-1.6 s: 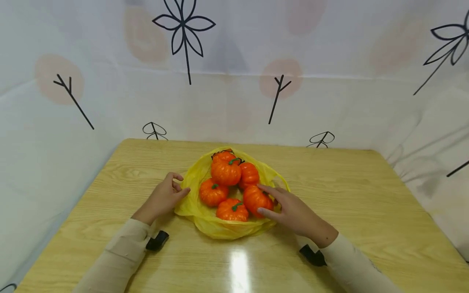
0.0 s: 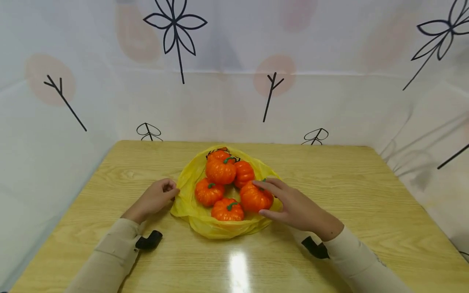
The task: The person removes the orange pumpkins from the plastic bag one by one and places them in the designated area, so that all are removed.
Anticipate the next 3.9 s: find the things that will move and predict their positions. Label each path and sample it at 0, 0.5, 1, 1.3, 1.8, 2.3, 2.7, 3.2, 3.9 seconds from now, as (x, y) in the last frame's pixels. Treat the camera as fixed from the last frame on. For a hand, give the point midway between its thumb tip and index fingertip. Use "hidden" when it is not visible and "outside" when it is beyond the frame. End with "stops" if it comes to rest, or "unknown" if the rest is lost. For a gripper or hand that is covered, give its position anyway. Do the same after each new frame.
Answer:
small orange pumpkin: (256, 197) (265, 184) (275, 174) (280, 172) (284, 174) (284, 177) stops
right hand: (263, 199) (272, 187) (282, 178) (286, 175) (291, 176) (290, 179) (289, 182) stops

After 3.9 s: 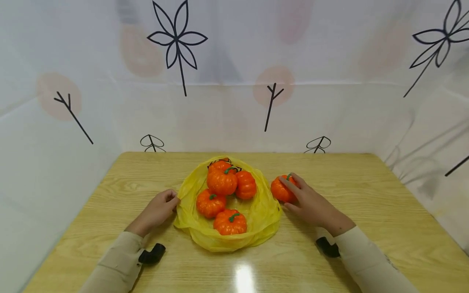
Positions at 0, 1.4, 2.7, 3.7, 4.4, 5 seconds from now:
small orange pumpkin: (230, 223) (230, 223) (230, 226) (230, 226) (235, 228) (242, 220)
right hand: (290, 192) (248, 218) (235, 233) (234, 234) (240, 236) (248, 227)

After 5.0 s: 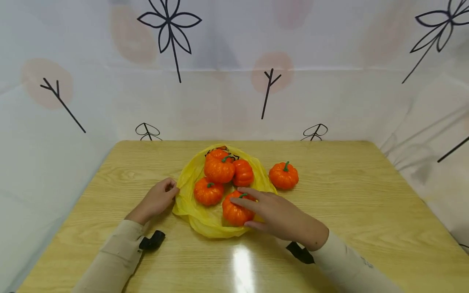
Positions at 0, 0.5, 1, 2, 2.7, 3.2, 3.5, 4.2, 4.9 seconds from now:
small orange pumpkin: (239, 208) (249, 196) (255, 185) (275, 161) (293, 153) (302, 153) (306, 155) (306, 162) (305, 164)
left hand: (184, 190) (184, 190) (184, 191) (184, 190) (182, 190) (179, 189) (178, 188) stops
right hand: (245, 215) (254, 203) (263, 191) (282, 167) (300, 156) (309, 154) (313, 156) (312, 162) (311, 164)

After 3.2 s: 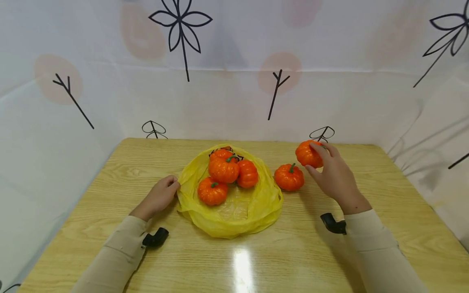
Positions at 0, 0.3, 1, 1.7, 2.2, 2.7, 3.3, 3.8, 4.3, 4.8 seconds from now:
small orange pumpkin: (310, 155) (314, 157) (313, 164) stops
right hand: (316, 156) (320, 158) (319, 165) (317, 167) (316, 165) (313, 159) (295, 163) (276, 168) (260, 169) (246, 171)

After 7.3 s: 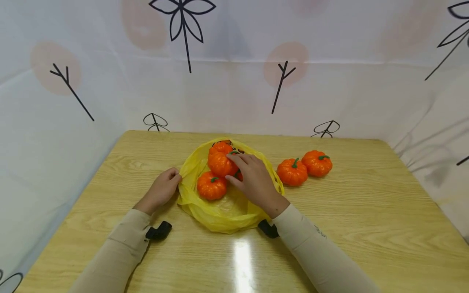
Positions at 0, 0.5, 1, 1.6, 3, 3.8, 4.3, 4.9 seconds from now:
small orange pumpkin: (223, 163) (224, 164) (229, 165) (243, 170) (284, 158) (304, 148) (315, 145) (332, 145)
right hand: (233, 168) (235, 169) (241, 173) (260, 176) (299, 166) (317, 156) (329, 151) (344, 148)

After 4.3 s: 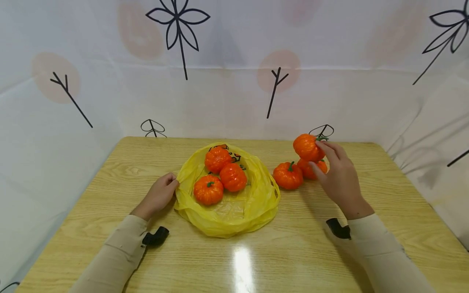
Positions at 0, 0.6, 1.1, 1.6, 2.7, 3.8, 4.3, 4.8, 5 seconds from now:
small orange pumpkin: (309, 147) (325, 147) (338, 151) (341, 158) (336, 166) stops
right hand: (322, 153) (337, 151) (349, 154) (351, 162) (347, 168) (340, 162) (311, 168) (292, 168) (283, 168)

